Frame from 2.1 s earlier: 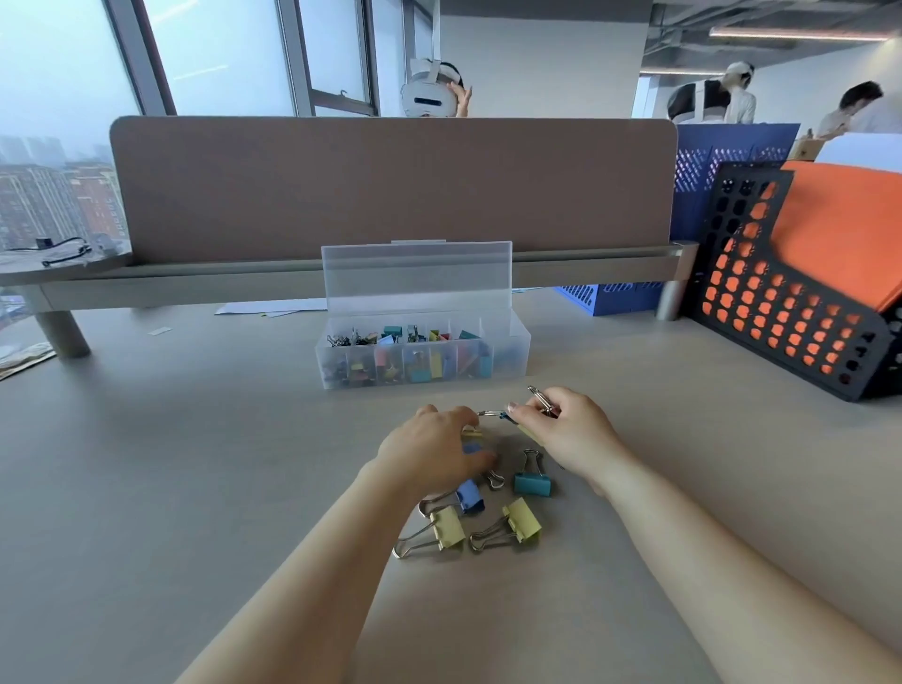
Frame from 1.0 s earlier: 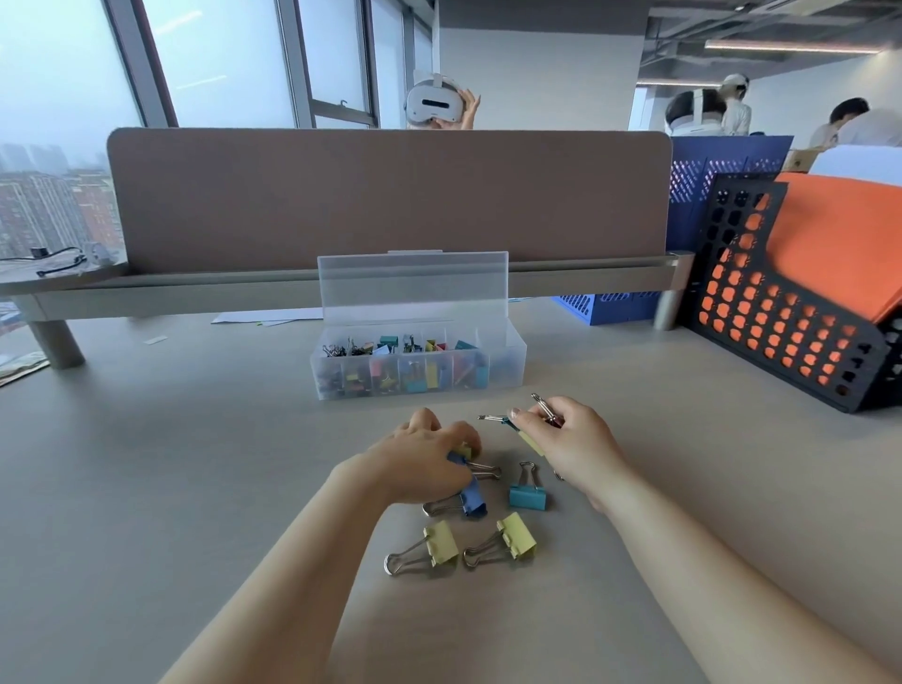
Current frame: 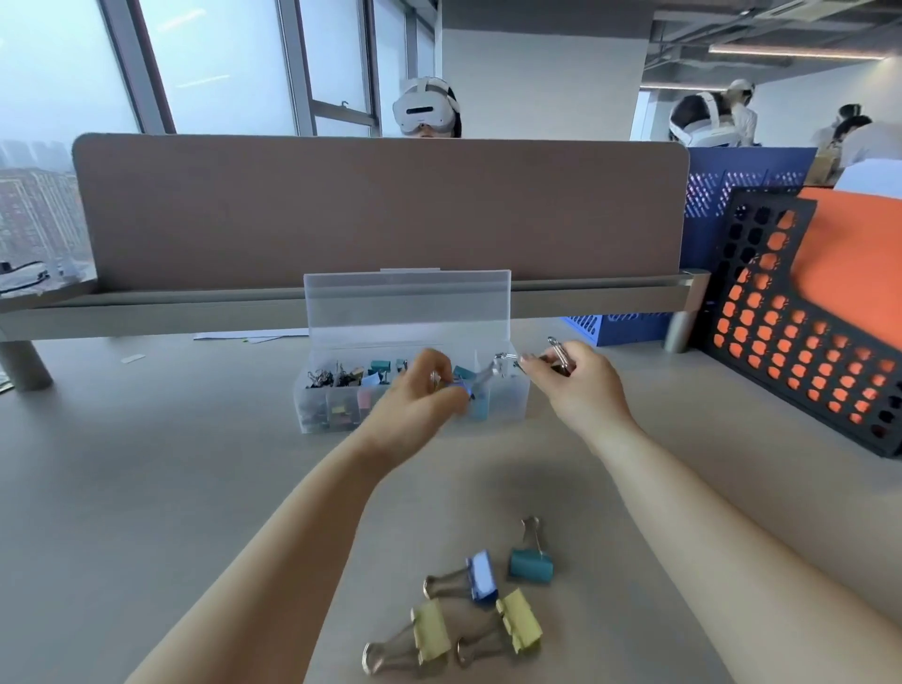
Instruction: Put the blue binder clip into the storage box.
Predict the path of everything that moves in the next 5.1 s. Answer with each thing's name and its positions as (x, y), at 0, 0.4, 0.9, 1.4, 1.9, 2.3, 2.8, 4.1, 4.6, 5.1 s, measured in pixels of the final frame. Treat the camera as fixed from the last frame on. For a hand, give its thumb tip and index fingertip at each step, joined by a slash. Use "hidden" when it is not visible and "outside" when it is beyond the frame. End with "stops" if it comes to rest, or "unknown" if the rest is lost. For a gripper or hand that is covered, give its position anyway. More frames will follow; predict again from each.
blue binder clip: (465, 386) (482, 309) (477, 308) (476, 311) (479, 313) (478, 312) (479, 314) (466, 310) stops
yellow binder clip: (455, 445) (459, 392) (464, 339) (464, 340) (466, 341) (465, 341) (467, 342) (457, 338) stops
teal binder clip: hidden hidden hidden (506, 351) (502, 344) (501, 370) (501, 370) (501, 370) (501, 370) (511, 355)
yellow binder clip: (523, 413) (513, 349) (506, 389) (506, 389) (506, 389) (506, 389) hidden hidden hidden hidden
pink binder clip: hidden hidden hidden hidden hidden hidden (507, 326) (509, 316) (502, 341) (495, 365)
left hand: (464, 399)/(455, 388) (474, 324)/(469, 323) (471, 326)/(469, 326) (471, 327)/(467, 325) (472, 328)/(467, 327) (471, 328)/(467, 327) (472, 329)/(467, 327) (463, 330)/(456, 325) stops
right hand: (523, 354)/(541, 371) (509, 331)/(525, 347) (489, 364)/(505, 367) (497, 336)/(503, 352) (491, 330)/(502, 352) (499, 338)/(496, 340) (495, 347)/(499, 344) (507, 326)/(506, 327) (484, 363)/(475, 346) (499, 359)/(494, 350)

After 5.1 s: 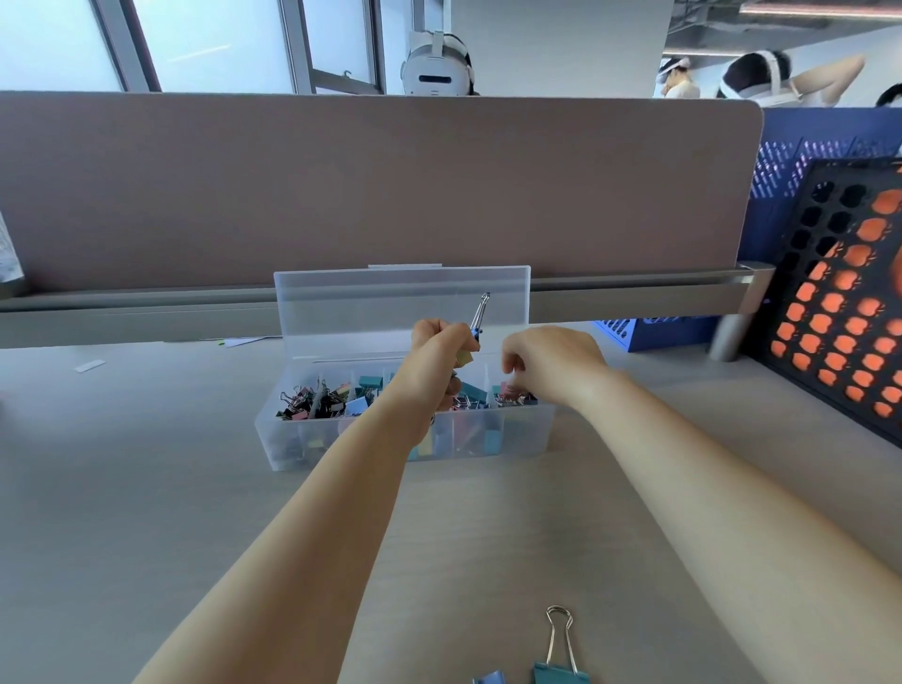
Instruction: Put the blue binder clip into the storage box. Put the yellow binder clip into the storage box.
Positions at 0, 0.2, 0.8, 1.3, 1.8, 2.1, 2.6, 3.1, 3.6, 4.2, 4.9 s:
blue binder clip: (476, 330) (477, 330) (478, 331) (478, 332) (481, 333) (482, 333) (484, 337) (525, 358) hidden hidden hidden
yellow binder clip: (464, 358) (465, 358) (465, 359) (467, 358) (468, 360) (469, 360) (477, 354) (484, 348) (505, 373) (511, 397) (511, 397)
teal binder clip: (530, 379) (535, 371) (552, 348) (498, 381) (501, 385) (508, 396) (500, 388) (506, 385) hidden hidden hidden
left hand: (470, 347)/(463, 340) (471, 348)/(461, 339) (471, 346)/(464, 341) (473, 346)/(465, 341) (475, 347)/(468, 341) (475, 348)/(466, 343) (476, 350)/(465, 347) (517, 350)/(495, 341) (510, 376)/(495, 363) (505, 379)/(517, 368) (454, 459)/(455, 439)
right hand: (513, 376)/(507, 365) (507, 387)/(510, 385) (517, 299)/(519, 321) (510, 344)/(503, 339) (496, 366)/(488, 364) (501, 373)/(516, 377) (517, 375)/(509, 378) (511, 335)/(512, 330) (522, 369)/(522, 373) (542, 361)/(520, 366) (522, 445)/(517, 447)

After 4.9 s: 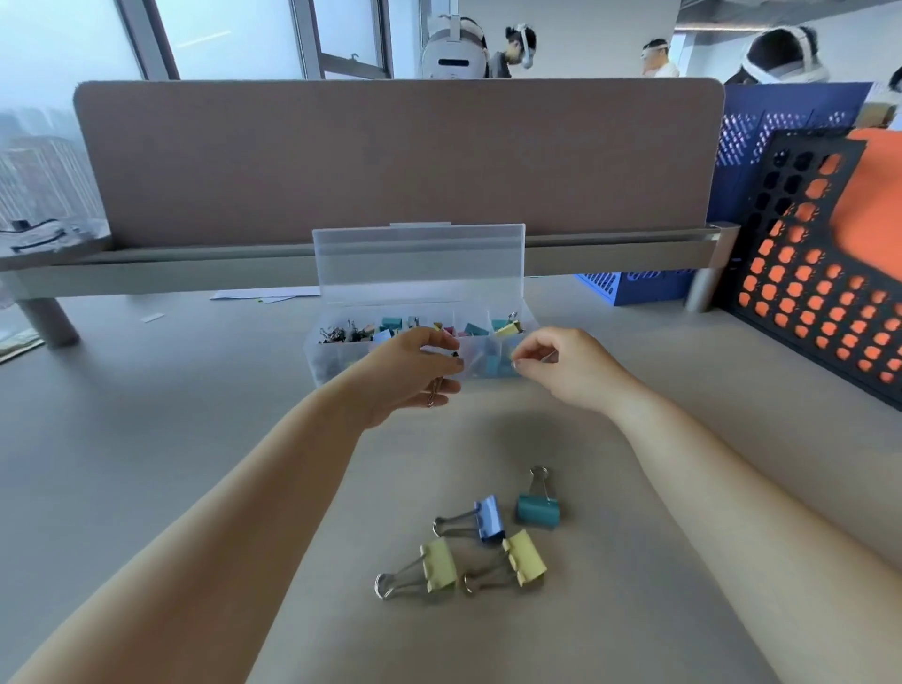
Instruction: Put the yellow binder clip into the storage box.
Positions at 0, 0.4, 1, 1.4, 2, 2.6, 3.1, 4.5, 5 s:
blue binder clip: (488, 518) (488, 518) (488, 518) (488, 518) (498, 510) (534, 537) (479, 477) (441, 283) (443, 285)
yellow binder clip: (438, 566) (438, 566) (410, 515) hidden hidden hidden hidden hidden hidden
yellow binder clip: (523, 557) (523, 557) (523, 557) (523, 557) (523, 557) (564, 571) (504, 477) (461, 277) (463, 278)
teal binder clip: (537, 509) (537, 509) (548, 491) (567, 497) (595, 506) (572, 498) (553, 492) (503, 318) hidden
left hand: (461, 365)/(462, 353) (440, 467)/(448, 471) (459, 535)/(429, 516) (467, 484)/(456, 472) (516, 537)/(495, 483) (588, 594)/(545, 537) (517, 488)/(488, 486) (465, 270)/(440, 299) (466, 274)/(439, 301)
right hand: (515, 358)/(511, 360) (503, 450)/(545, 454) (544, 497)/(534, 471) (552, 485)/(565, 464) (548, 500)/(581, 490) (565, 492)/(570, 493) (545, 440)/(565, 473) (501, 302)/(499, 308) (488, 320)/(497, 325)

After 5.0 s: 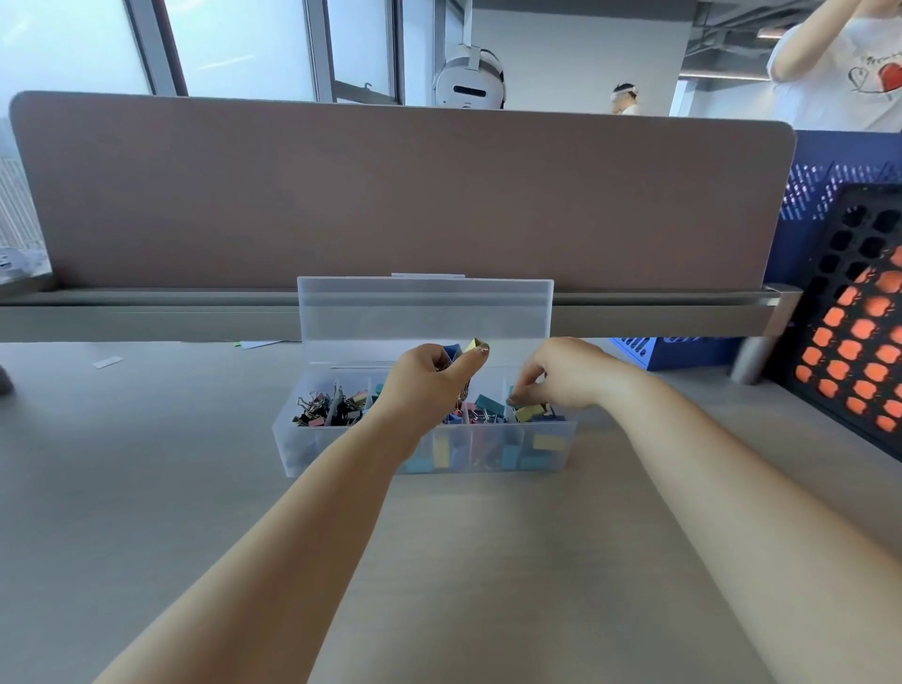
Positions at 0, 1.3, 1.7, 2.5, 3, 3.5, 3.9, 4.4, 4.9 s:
blue binder clip: (452, 353) (455, 354) (456, 354) (490, 359) (496, 359) (488, 360) (471, 363) (468, 379) (475, 383)
yellow binder clip: (478, 347) (481, 349) (481, 349) (523, 359) (528, 359) (521, 362) (503, 366) (488, 395) (486, 396)
left hand: (483, 343)/(448, 378) (485, 343)/(455, 380) (486, 344)/(461, 380) (526, 352)/(506, 384) (531, 357)/(509, 387) (522, 359)/(501, 389) (502, 368)/(453, 385) (478, 402)/(462, 396) (479, 390)/(460, 395)
right hand: (505, 395)/(515, 400) (511, 377)/(522, 404) (527, 377)/(508, 384) (537, 392)/(544, 394) (547, 393)/(547, 395) (536, 410)/(524, 413) (502, 354)/(487, 357) (492, 388)/(476, 379) (498, 394)/(476, 369)

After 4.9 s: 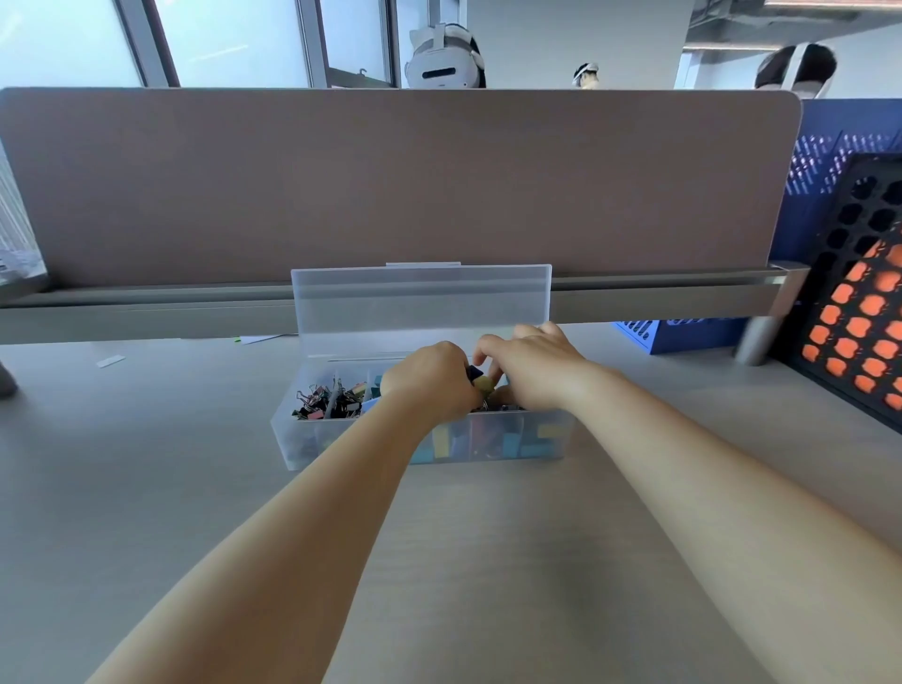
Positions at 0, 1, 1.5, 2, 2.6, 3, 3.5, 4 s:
blue binder clip: (474, 372) (450, 336) (448, 350) (443, 379) (449, 381) stops
yellow binder clip: hidden hidden hidden hidden hidden hidden (475, 350) (484, 399)
left hand: (478, 378)/(459, 385) (481, 336)/(459, 364) (436, 334)/(440, 357) (435, 355)/(432, 357) (432, 384)/(436, 380) (444, 351)/(446, 355) (444, 353)/(440, 334) (449, 351)/(445, 339)
right hand: (498, 382)/(475, 357) (485, 342)/(473, 348) (460, 350)/(456, 348) (464, 362)/(453, 367) (472, 375)/(452, 364) (452, 338)/(443, 351) (478, 351)/(485, 344) (490, 401)/(487, 392)

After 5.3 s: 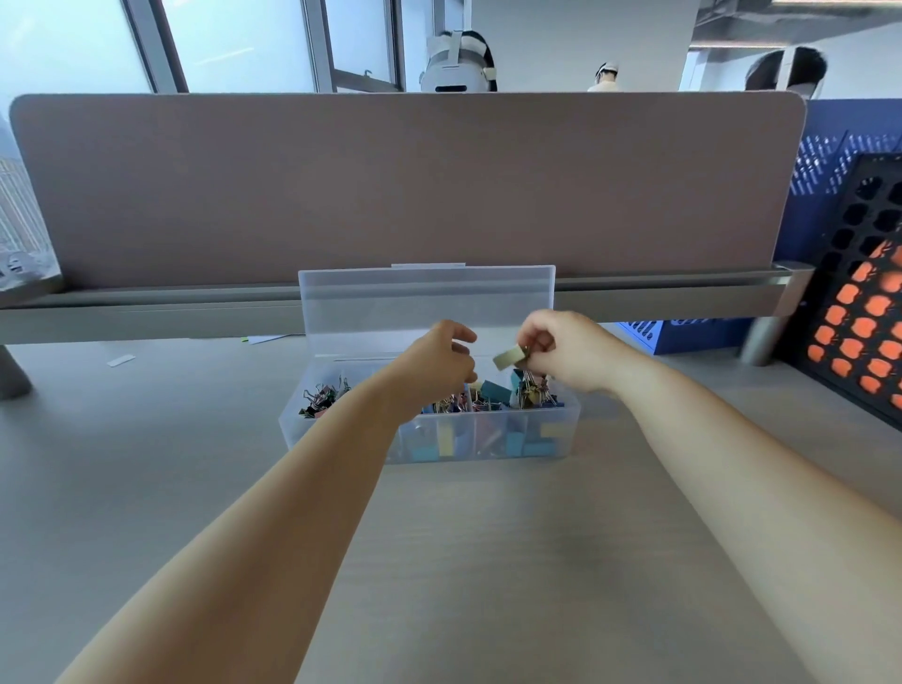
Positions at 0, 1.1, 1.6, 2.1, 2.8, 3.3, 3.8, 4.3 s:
teal binder clip: (495, 392) (495, 392) (499, 398) (473, 342) (517, 350) (538, 379) (536, 370) (540, 377)
left hand: (459, 360)/(473, 339) (498, 372)/(497, 375) (504, 381)/(494, 365) (471, 349)/(472, 324) (526, 352)/(505, 339) (522, 365)/(526, 354) (536, 380)/(522, 390) (554, 392)/(526, 396)
right hand: (516, 358)/(517, 351) (512, 367)/(501, 369) (523, 363)/(501, 372) (528, 363)/(509, 347) (545, 355)/(531, 355) (548, 364)/(532, 366) (551, 353)/(536, 363) (561, 367)/(528, 365)

